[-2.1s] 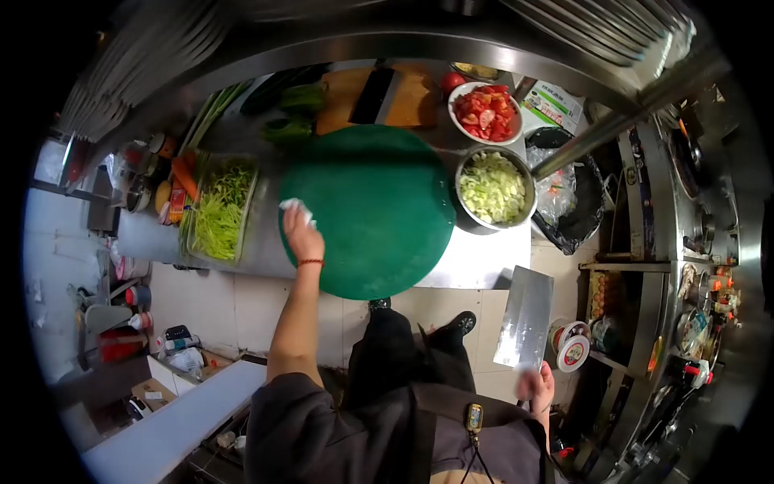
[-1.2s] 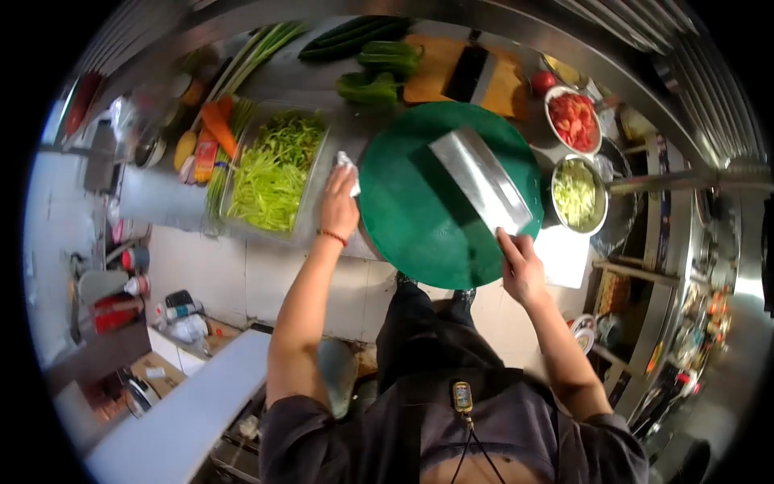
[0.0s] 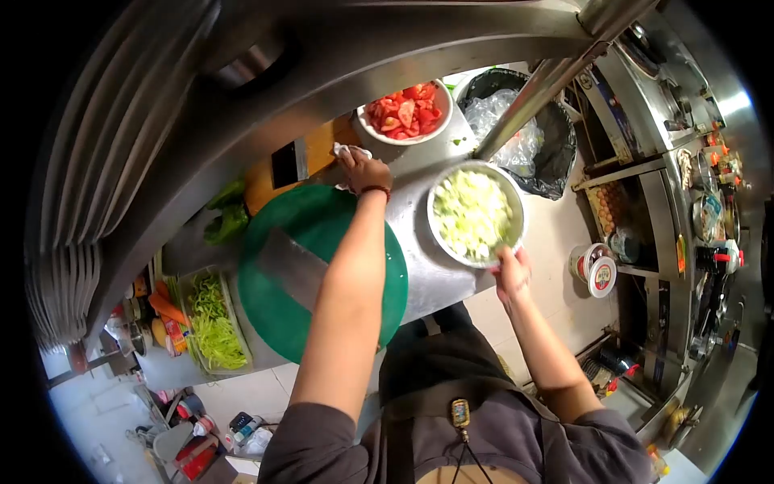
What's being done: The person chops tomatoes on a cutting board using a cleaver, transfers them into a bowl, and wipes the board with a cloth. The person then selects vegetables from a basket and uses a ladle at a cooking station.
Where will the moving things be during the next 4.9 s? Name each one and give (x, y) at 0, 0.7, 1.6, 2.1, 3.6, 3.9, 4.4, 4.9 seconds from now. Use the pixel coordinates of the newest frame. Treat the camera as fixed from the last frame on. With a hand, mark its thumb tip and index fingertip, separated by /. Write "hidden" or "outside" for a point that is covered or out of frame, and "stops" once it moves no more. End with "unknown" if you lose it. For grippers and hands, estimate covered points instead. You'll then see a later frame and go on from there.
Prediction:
white wiping cloth: (351, 152) (499, 194) (383, 252) (564, 141) hidden hidden hidden hidden
steel bowl of chopped pale leeks: (475, 214) (587, 293) (437, 201) stops
left hand: (378, 162)/(359, 142) (516, 207)/(508, 185) (346, 257)/(374, 234) (451, 313)/(423, 268) (315, 456)/(312, 455) (344, 448)/(344, 448) (189, 396)/(186, 392) (152, 365)/(150, 363)
right hand: (499, 250)/(498, 239) (591, 331)/(594, 325) (497, 223)/(491, 228) (584, 135)/(574, 122) (283, 423)/(285, 411) (294, 407)/(284, 400) (242, 397)/(241, 392) (190, 411)/(186, 405)

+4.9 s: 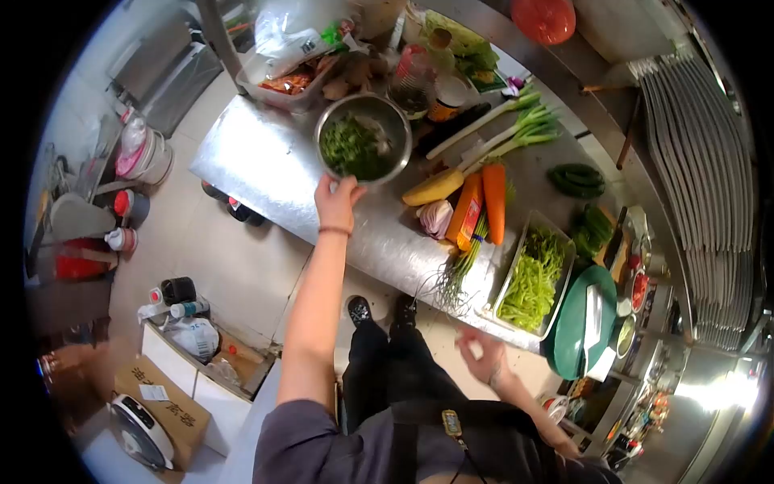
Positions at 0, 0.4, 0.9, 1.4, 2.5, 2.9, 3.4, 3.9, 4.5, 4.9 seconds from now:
steel bowl of green herbs: (363, 139) (418, 241) (410, 229) (423, 241) (372, 201) stops
large ginger root: (354, 75) (354, 75) (354, 75) (354, 75) (354, 75) (354, 75) (346, 89) (315, 61) (289, 75) (289, 75)
white printed plastic packet: (287, 36) (287, 36) (287, 36) (287, 36) (287, 36) (287, 36) (287, 36) (287, 36) (278, 36) (324, 24)
left hand: (351, 178)/(345, 169) (391, 282)/(385, 262) (384, 274)/(380, 252) (395, 280)/(394, 262) (363, 245)/(358, 243) (270, 348)/(267, 344) (297, 390)/(294, 386) (195, 340)/(195, 336) (202, 349)/(201, 347) (173, 298)/(176, 299)
right hand: (463, 341)/(462, 329) (406, 257)/(397, 225) (454, 243)/(453, 212) (411, 260)/(406, 244) (418, 280)/(416, 263) (349, 102)/(368, 81) (353, 85)/(353, 99) (327, 61)/(321, 71) outside outside

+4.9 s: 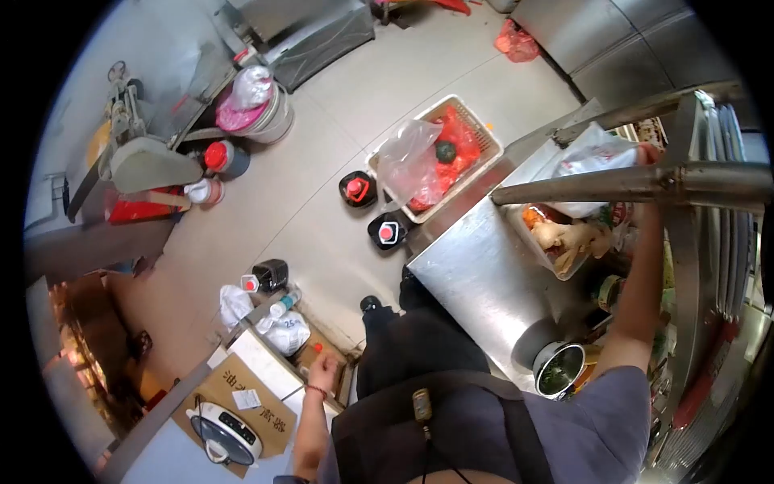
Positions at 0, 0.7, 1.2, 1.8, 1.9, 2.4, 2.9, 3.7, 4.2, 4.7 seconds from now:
large clear plastic bag: (409, 161) (409, 161) (407, 151) (243, 77) (202, 54) (196, 40) hidden hidden hidden hidden
red plastic bag: (426, 194) (426, 194) (426, 194) (426, 194) (426, 194) (426, 194) (430, 185) (383, 90) (371, 76) (384, 83)
left hand: (333, 360)/(332, 358) (264, 282)/(264, 275) (217, 241)/(219, 243) (181, 83)/(183, 80) (148, 78)/(145, 75) (187, 88)/(184, 80) (287, 115)/(291, 115) (371, 82)/(375, 79) (356, 65)/(359, 65) (372, 73)/(376, 73)
right hand: (640, 154)/(640, 152) (421, 230)/(425, 211) (385, 172)/(389, 166) (252, 179)/(249, 164) (278, 173)/(283, 164) (338, 159)/(354, 151) (409, 168)/(426, 160) (409, 122)/(419, 124) (446, 139)/(444, 141) (466, 158)/(464, 152)

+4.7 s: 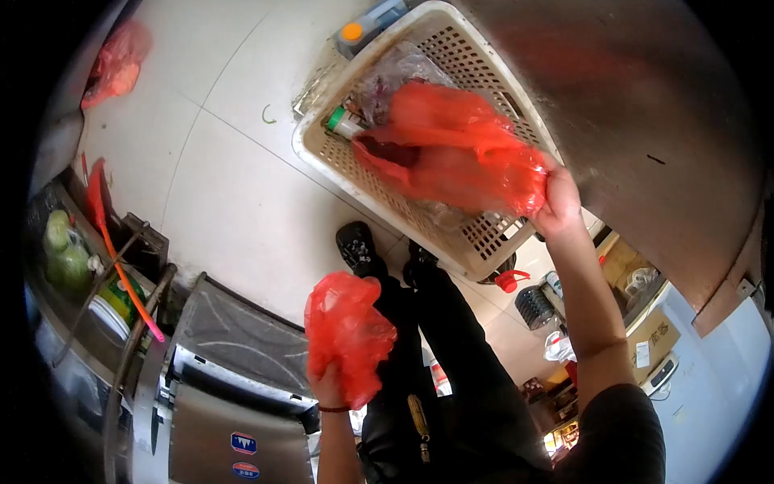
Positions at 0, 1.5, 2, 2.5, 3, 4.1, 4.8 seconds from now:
red plastic bag: (347, 335) (353, 323) (382, 311) (397, 339) (335, 327) (356, 299) (346, 314)
red plastic bag: (453, 151) (456, 151) (478, 186) (438, 268) hidden hidden hidden
small clear plastic bag: (399, 75) (399, 75) (399, 75) (399, 75) (399, 75) (349, 279) (343, 289)
left hand: (335, 360)/(322, 342) (343, 351)/(330, 330) (369, 343)/(358, 322) (388, 333)/(384, 313) (312, 330)/(311, 319) (336, 306)/(342, 287) (330, 318)/(323, 310)
right hand: (543, 148)/(512, 141) (495, 196)/(490, 179) (508, 179)/(483, 167) (465, 296)/(468, 266) (437, 147)/(436, 141) (355, 311)/(343, 269) (389, 112)/(384, 105)

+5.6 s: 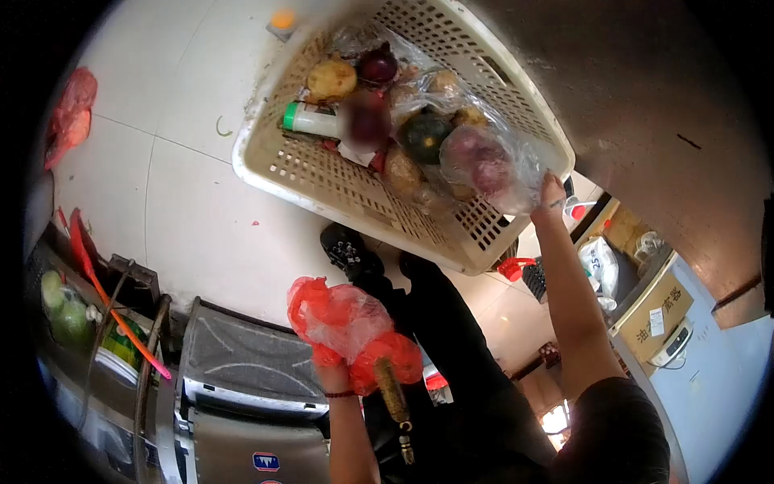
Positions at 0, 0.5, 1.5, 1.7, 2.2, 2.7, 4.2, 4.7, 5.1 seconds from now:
red plastic bag: (348, 335) (357, 335) (373, 327) (358, 311) (310, 334) (355, 343) hidden hidden hidden
small clear plastic bag: (342, 320) (355, 321) (370, 314) hidden hidden hidden hidden hidden hidden
clear plastic onion bag: (502, 167) (486, 136) (418, 218) (343, 353) (277, 351) hidden hidden hidden hidden
right hand: (542, 167)/(539, 162) (473, 155)/(493, 115) (447, 237)/(446, 224) (378, 333)/(360, 300) (384, 304)/(390, 246) (354, 359)/(331, 348) unknown

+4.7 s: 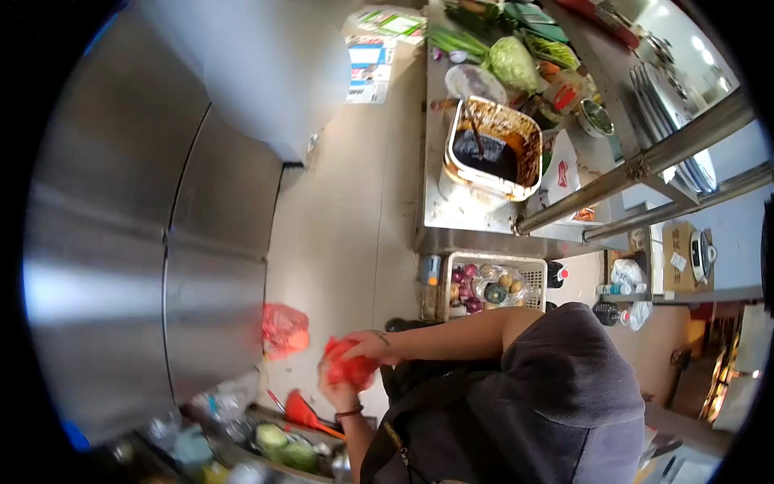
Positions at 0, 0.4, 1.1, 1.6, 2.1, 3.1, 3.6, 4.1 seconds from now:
red plastic bag: (348, 363) (244, 255) (323, 47) (356, 5) outside outside outside hidden
cut red onion piece: hidden (436, 52) (436, 52) (460, 55) hidden hidden hidden hidden
left hand: (341, 362)/(336, 351) (248, 247)/(260, 233) (315, 37)/(321, 40) outside outside outside outside outside
right hand: (341, 360)/(331, 352) (257, 268)/(232, 245) (349, 30)/(368, 29) (456, 56)/(465, 53) (469, 11)/(481, 10) outside outside outside

